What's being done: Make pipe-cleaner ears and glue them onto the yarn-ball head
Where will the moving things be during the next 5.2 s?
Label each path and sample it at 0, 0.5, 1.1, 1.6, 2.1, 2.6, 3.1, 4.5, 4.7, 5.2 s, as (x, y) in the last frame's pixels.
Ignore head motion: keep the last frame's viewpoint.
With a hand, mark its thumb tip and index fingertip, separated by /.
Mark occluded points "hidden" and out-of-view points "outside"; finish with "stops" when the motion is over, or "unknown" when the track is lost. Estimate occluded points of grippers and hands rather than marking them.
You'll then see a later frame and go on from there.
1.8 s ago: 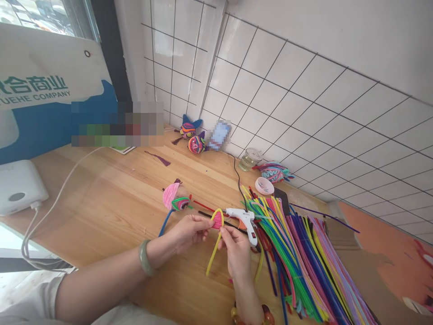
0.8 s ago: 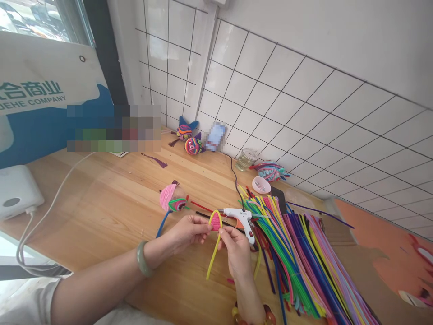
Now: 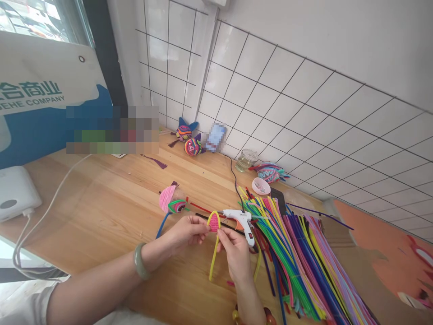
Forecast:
pink ear with yellow pipe-cleaner rim: (214, 222) (216, 222) (216, 222) (215, 222) (216, 222) (215, 222) (213, 221) (215, 239) (215, 238) (213, 246)
left hand: (213, 228)/(209, 231) (213, 228)/(213, 229) (208, 214)/(209, 230) (210, 217)/(215, 226) (212, 224)/(216, 231) (212, 223)/(214, 230) (211, 222)/(211, 228) (217, 234)/(209, 240) (216, 235)/(209, 241) (217, 241)/(211, 247)

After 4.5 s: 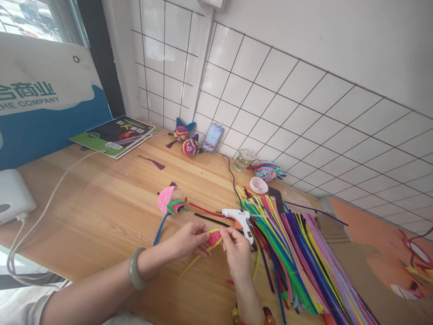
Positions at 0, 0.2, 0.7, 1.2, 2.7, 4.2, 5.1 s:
pink ear with yellow pipe-cleaner rim: (214, 238) (215, 238) (212, 245) (223, 232) (213, 229) (205, 237) (202, 241)
left hand: (217, 234)/(208, 239) (216, 234)/(209, 240) (216, 241)/(211, 246) (211, 226)/(212, 222) (218, 233)/(219, 230) (212, 237)/(210, 242) (206, 245)/(208, 248)
right hand: (222, 227)/(219, 238) (225, 226)/(217, 228) (213, 235)/(211, 239) (227, 226)/(225, 225) (222, 230)/(217, 230) (215, 233)/(211, 233) (212, 239)/(209, 242)

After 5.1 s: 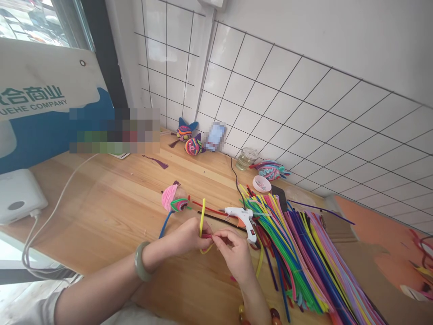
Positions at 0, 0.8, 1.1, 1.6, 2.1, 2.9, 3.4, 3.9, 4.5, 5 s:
pink ear with yellow pipe-cleaner rim: (206, 238) (218, 231) (220, 228) (215, 232) (214, 234) (213, 235) (210, 233) (208, 225) (206, 220) (199, 208)
white hot glue gun: (244, 218) (244, 218) (244, 218) (244, 218) (244, 218) (244, 218) (244, 218) (244, 217) (255, 212) (235, 227)
left hand: (209, 242)/(211, 245) (220, 249)/(228, 236) (219, 233)/(225, 233) (218, 229)/(217, 241) (217, 232)/(222, 220) (219, 232)/(220, 236) (219, 244)/(217, 242) (218, 234)/(214, 232) (216, 224)/(210, 222) (207, 209)/(206, 208)
right hand: (215, 236)/(212, 239) (228, 227)/(224, 230) (230, 226)/(225, 229) (225, 228)/(222, 231) (223, 229)/(220, 233) (220, 230)/(218, 235) (217, 231)/(215, 236) (251, 222)/(253, 218) (254, 222)/(255, 217) (235, 238)/(238, 226)

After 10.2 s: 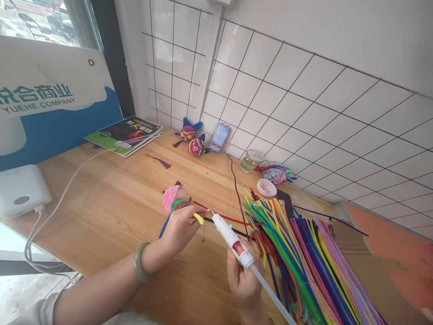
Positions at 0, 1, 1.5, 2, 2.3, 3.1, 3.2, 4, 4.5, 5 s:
pink ear with yellow pipe-cleaner rim: (201, 214) (201, 214) (203, 217) (205, 223) (207, 227) (207, 230) (207, 230) (208, 232) stops
white hot glue gun: (233, 241) (243, 225) (234, 207) (232, 210) stops
left hand: (200, 215)/(206, 213) (206, 216)/(206, 216) (215, 222)/(207, 220) (217, 229)/(210, 227) (219, 233)/(211, 231) (220, 239)/(213, 237) (220, 240)/(213, 237) (221, 244)/(212, 239) (219, 245)/(213, 242) (219, 243)/(211, 238)
right hand: (231, 253)/(237, 240) (244, 234)/(240, 229) (236, 204)/(230, 207) (227, 233)/(222, 227) (219, 240)/(214, 228) (219, 242)/(213, 230) (219, 242)/(213, 232) (219, 242)/(214, 234) (219, 243)/(214, 235) (219, 242)/(215, 237)

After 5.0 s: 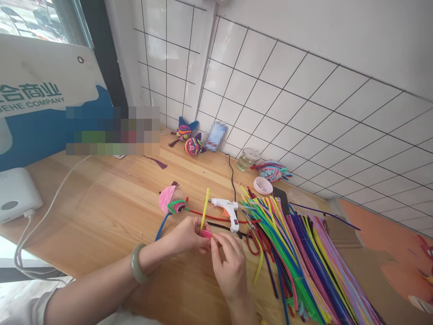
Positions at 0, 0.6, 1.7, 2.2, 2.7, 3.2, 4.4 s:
pink ear with yellow pipe-cleaner rim: (206, 234) (205, 239) (216, 239) (212, 241) (212, 240) (212, 243) (216, 248)
left hand: (216, 243)/(208, 238) (209, 249)/(212, 233) (216, 233)/(220, 239) (215, 231)/(214, 243) (216, 232)/(216, 241) (215, 232)/(210, 240) (217, 244)/(213, 246)
right hand: (217, 242)/(212, 238) (215, 242)/(213, 249) (226, 235)/(223, 236) (222, 236)/(219, 239) stops

